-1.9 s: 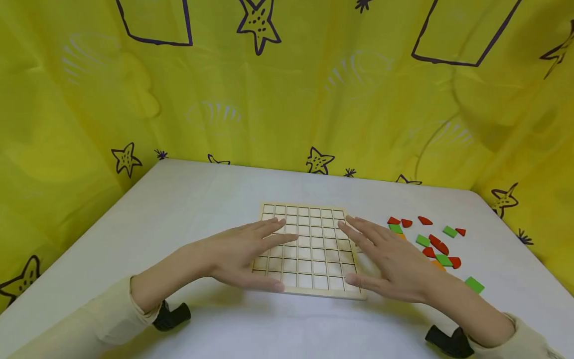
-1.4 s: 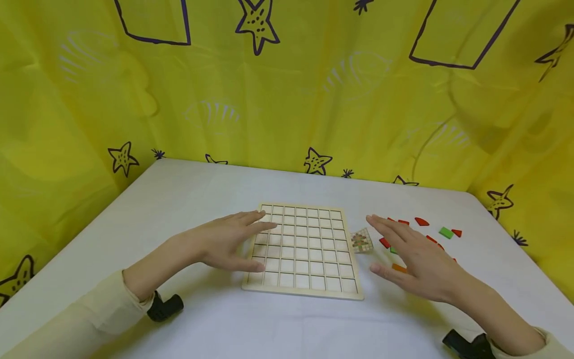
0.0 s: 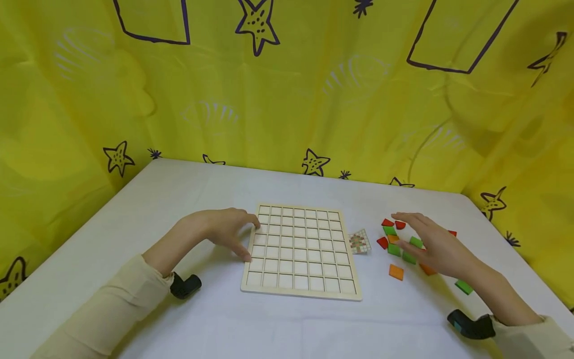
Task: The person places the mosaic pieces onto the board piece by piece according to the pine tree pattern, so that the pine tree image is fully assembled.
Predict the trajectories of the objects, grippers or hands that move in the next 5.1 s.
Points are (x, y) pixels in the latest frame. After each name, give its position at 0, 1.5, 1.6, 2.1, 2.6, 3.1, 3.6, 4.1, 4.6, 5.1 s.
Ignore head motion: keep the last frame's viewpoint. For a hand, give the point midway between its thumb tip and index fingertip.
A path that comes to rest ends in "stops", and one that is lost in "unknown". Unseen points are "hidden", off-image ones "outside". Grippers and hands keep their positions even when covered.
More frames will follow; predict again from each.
red triangle mosaic piece: (453, 233) (453, 233) (453, 233) (453, 233) (453, 233) (453, 233) (453, 233) (451, 237) (449, 241) (444, 242)
right hand: (399, 233) (415, 224) (419, 224) (439, 225) (449, 228) (457, 230) (462, 236) (458, 239) (459, 245) (449, 247)

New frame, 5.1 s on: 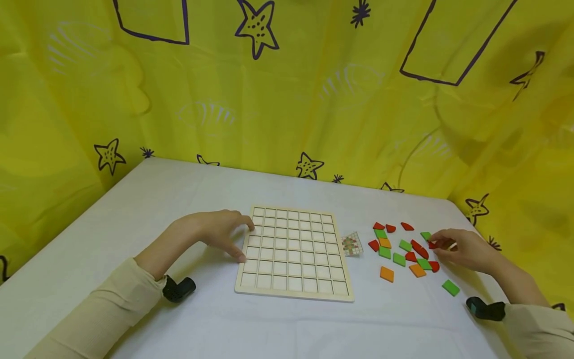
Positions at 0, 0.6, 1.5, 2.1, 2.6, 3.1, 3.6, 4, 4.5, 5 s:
red triangle mosaic piece: (432, 245) (429, 247) (429, 247) (414, 234) (386, 224) (359, 216) (335, 216) (318, 216) (302, 214) (295, 214)
right hand: (436, 251) (434, 252) (434, 254) (419, 240) (392, 229) (365, 222) (341, 221) (323, 221) (307, 219) (300, 217)

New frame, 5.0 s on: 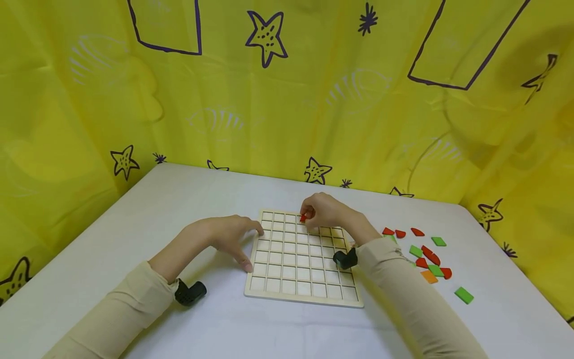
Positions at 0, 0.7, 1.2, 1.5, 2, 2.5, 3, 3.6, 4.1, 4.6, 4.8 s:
right hand: (309, 222) (307, 223) (319, 214) (327, 216) (340, 221) (351, 229) (364, 231) (380, 233) (396, 234) (408, 244) (414, 251)

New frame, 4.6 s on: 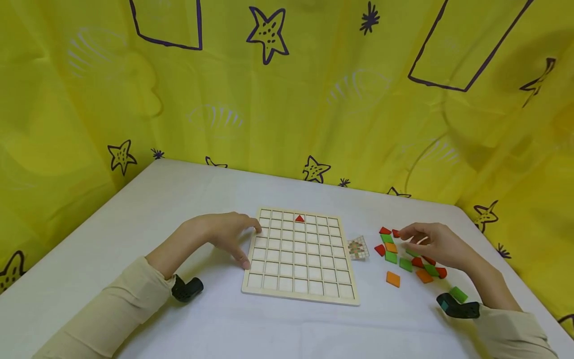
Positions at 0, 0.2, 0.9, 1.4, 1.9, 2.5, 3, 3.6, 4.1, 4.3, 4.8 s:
green square mosaic piece: (413, 253) (413, 253) (413, 253) (411, 250) (409, 250) (396, 238) (382, 233) (358, 226) (334, 226) (325, 226) (309, 226)
right hand: (405, 244) (411, 251) (419, 257) (416, 254) (413, 255) (401, 244) (388, 239) (365, 232) (340, 231) (331, 232) (315, 232)

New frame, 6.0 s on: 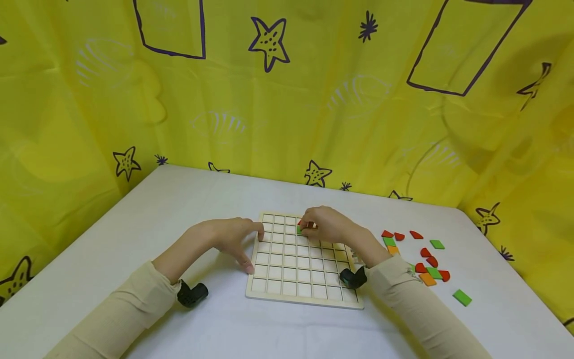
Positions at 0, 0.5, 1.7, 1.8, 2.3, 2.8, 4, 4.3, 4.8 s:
right hand: (306, 233) (312, 236) (353, 240) (357, 240) (377, 246) (387, 253) (384, 255) stops

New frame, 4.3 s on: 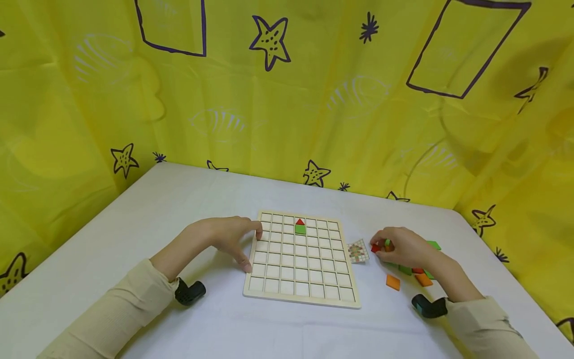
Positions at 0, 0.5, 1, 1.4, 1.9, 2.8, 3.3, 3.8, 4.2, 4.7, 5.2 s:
red trapezoid mosaic piece: (376, 248) (374, 247) (373, 244) (369, 236) (357, 227) (326, 226) (317, 228) (314, 228) stops
right hand: (378, 253) (377, 253) (376, 249) (372, 241) (361, 232) (330, 231) (321, 233) (316, 234) (314, 233) (320, 236) (335, 235)

